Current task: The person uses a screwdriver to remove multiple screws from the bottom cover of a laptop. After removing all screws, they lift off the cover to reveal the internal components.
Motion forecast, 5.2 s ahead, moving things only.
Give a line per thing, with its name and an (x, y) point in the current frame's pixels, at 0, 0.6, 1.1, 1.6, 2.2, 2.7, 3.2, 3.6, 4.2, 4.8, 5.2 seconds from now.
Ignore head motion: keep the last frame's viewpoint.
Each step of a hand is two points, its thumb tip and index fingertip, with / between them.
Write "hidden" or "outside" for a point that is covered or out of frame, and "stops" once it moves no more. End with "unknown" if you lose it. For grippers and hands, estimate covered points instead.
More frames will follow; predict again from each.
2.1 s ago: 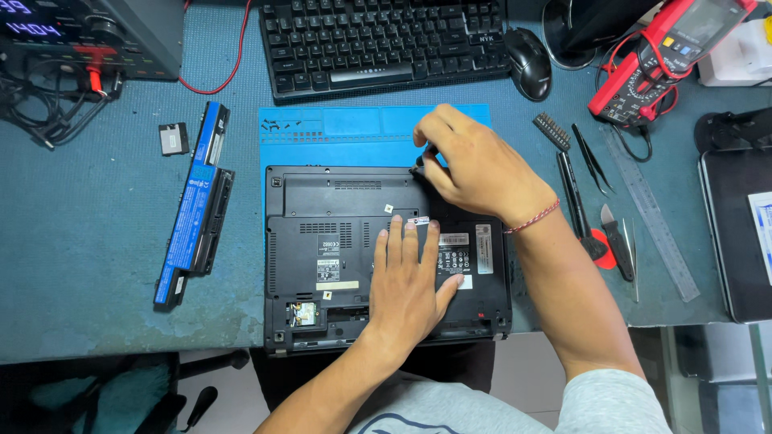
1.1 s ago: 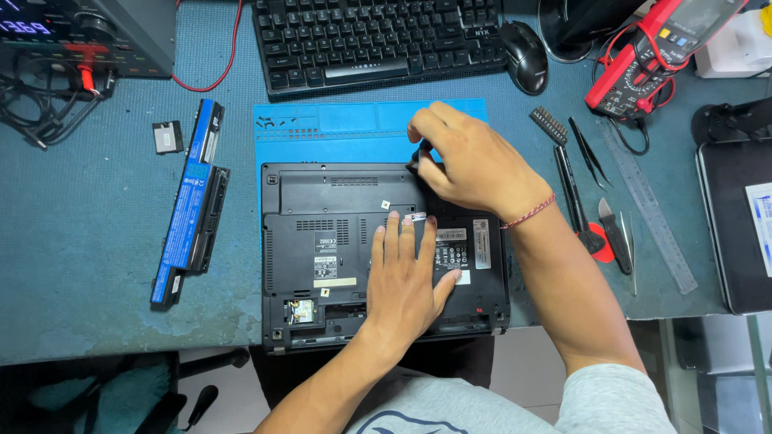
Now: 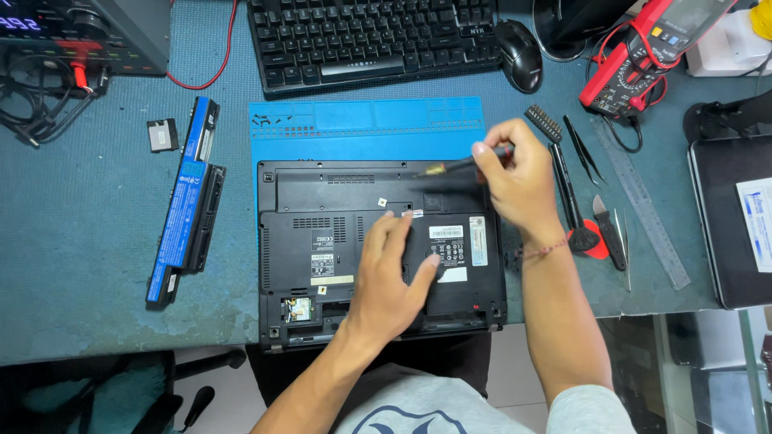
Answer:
black screwdriver with gold collar: (468, 163) (462, 221) (457, 214) (417, 188) (329, 153) (312, 155) (305, 159) (304, 153) (310, 153) (309, 153) (303, 155)
tiny black screw: (414, 176) (408, 237) (287, 117) hidden hidden hidden hidden hidden hidden hidden hidden
left hand: (433, 257)/(409, 216) (405, 242)/(405, 237) (279, 121)/(280, 115) (321, 193)/(317, 177) (320, 203)/(303, 167) stops
right hand: (479, 145)/(486, 145) (480, 202)/(482, 205) (474, 199)/(476, 202) (421, 176)/(433, 176) (333, 138)/(339, 140) (315, 141)/(320, 142) (320, 158)/(313, 163) (308, 144)/(294, 142) (309, 139)/(318, 134) (316, 139)/(317, 137) (300, 139)/(304, 138)

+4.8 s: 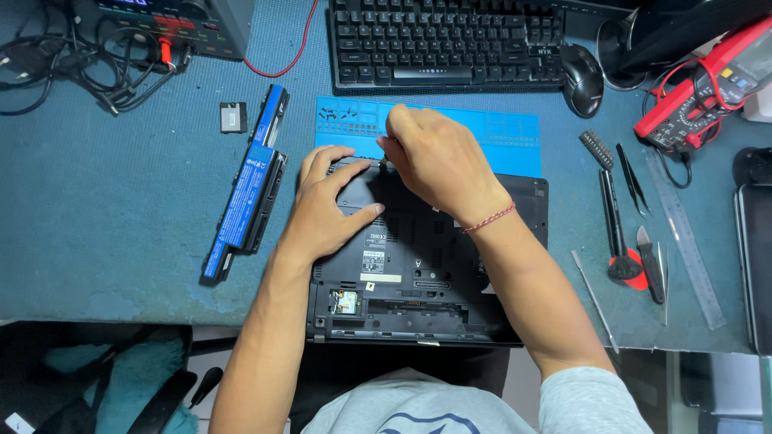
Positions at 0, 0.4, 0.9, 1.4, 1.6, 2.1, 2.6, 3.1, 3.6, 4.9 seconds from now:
black screwdriver with gold collar: (386, 154) (382, 156) (382, 158) (382, 160) (384, 156) (386, 156) (389, 153) (390, 149) (390, 152) (439, 158)
left hand: (379, 211)/(368, 167) (381, 209)/(367, 169) (416, 263)/(392, 225) (421, 264)/(397, 221) (420, 265)/(398, 222) (420, 264)/(398, 221) (421, 264)/(398, 222) (420, 264)/(397, 221) (420, 264)/(398, 222) (398, 242)/(387, 210)
right hand: (393, 142)/(398, 140) (379, 140)/(387, 139) (378, 140)/(386, 137) (383, 144)/(386, 143) (387, 155)/(382, 140) (381, 146)/(391, 139) (390, 151)/(384, 138) (388, 147)/(388, 137) (388, 151)/(383, 143) (450, 135)/(458, 142)

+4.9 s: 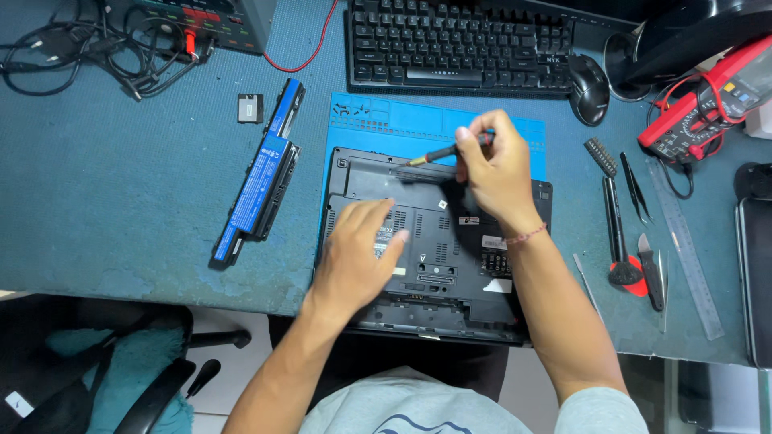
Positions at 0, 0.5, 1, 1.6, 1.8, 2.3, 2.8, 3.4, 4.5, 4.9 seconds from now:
black screwdriver with gold collar: (446, 152) (460, 189) (467, 189) (401, 157) (367, 141) (338, 136) (325, 141) stops
tiny black screw: (396, 166) (409, 198) (366, 110) hidden hidden hidden hidden hidden hidden hidden
left hand: (404, 232)/(394, 201) (407, 203)/(410, 202) (360, 109)/(354, 120) (329, 163)/(336, 146) (342, 179)/(329, 148) (351, 184)/(333, 154) stops
right hand: (458, 130)/(466, 137) (481, 167)/(479, 175) (484, 172)/(487, 180) (409, 143)/(420, 141) (374, 130)/(384, 126) (334, 118)/(343, 115) (337, 137)/(323, 127) (324, 140)/(314, 130) (313, 123)/(337, 110) (325, 132)/(326, 114)

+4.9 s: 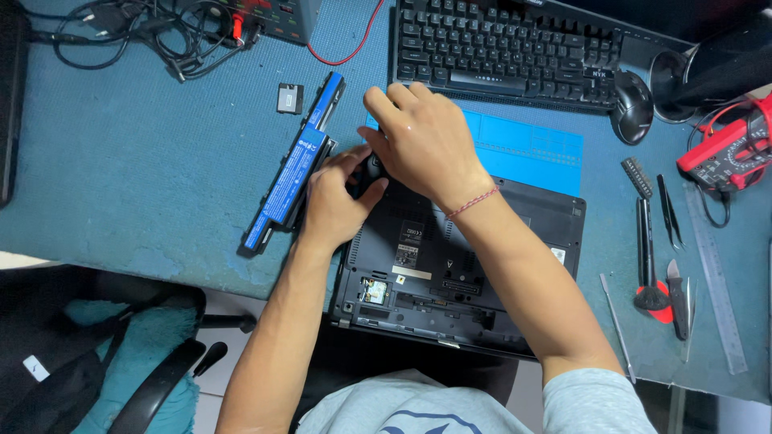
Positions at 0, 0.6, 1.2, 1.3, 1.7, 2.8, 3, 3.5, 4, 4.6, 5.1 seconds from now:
black screwdriver with gold collar: (375, 137) (380, 136) (379, 134) (379, 135) (379, 136) (380, 137) (382, 135) (384, 135) (382, 134) (387, 129) (441, 137)
right hand: (372, 130)/(377, 113) (384, 128)/(381, 114) (381, 126)/(382, 114) (387, 132)/(377, 119) (380, 132)/(375, 118) (389, 133)/(375, 116) (385, 122)/(382, 110) (396, 128)/(378, 114) (395, 136)/(380, 120) (379, 127)/(390, 115) (449, 118)/(467, 126)

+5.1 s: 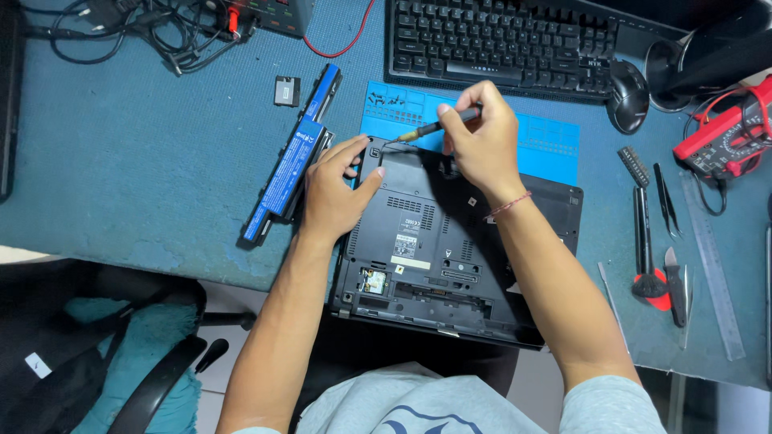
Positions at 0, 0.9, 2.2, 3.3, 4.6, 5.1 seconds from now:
black screwdriver with gold collar: (434, 127) (542, 184) (602, 248) (623, 261) (636, 257) hidden
tiny black screw: (385, 143) (408, 103) hidden hidden hidden hidden
left hand: (378, 171)/(369, 139) (403, 105)/(403, 102) (339, 217)/(350, 207) (485, 240)/(485, 222) (536, 227)/(557, 211) (548, 228)/(566, 171)
right hand: (442, 107)/(460, 115) (552, 170)/(562, 176) (601, 258)/(604, 257) (596, 260)/(607, 266) (603, 248)/(609, 248) (560, 227)/(573, 224)

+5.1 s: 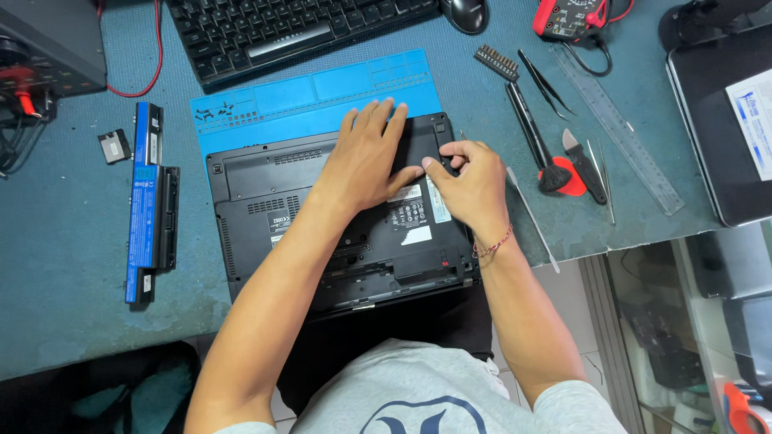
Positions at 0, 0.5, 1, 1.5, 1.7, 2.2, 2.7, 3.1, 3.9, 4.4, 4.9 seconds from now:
long black laptop cover panel: (329, 164) (329, 164) (326, 165) (330, 165) (328, 163) (329, 159) (305, 158) (298, 212) (323, 198) (319, 197) (316, 182)
left hand: (418, 170)/(403, 107) (417, 172)/(411, 123) (420, 173)/(411, 129) (419, 171)/(413, 126) (384, 196)/(369, 116) (287, 197)/(276, 140) (257, 201)/(258, 174) (205, 218)/(243, 239) (177, 221)/(234, 220) (183, 221)/(229, 223) (193, 204)/(209, 195)
right hand: (428, 163)/(443, 154) (430, 164)/(443, 155) (431, 162)/(444, 156) (436, 152)/(442, 142) (441, 144)/(442, 136) (445, 135)/(443, 125) (442, 102)/(432, 100) (409, 135)/(409, 142) (428, 126)/(424, 139) (433, 117)/(428, 129) (437, 130)/(425, 134)

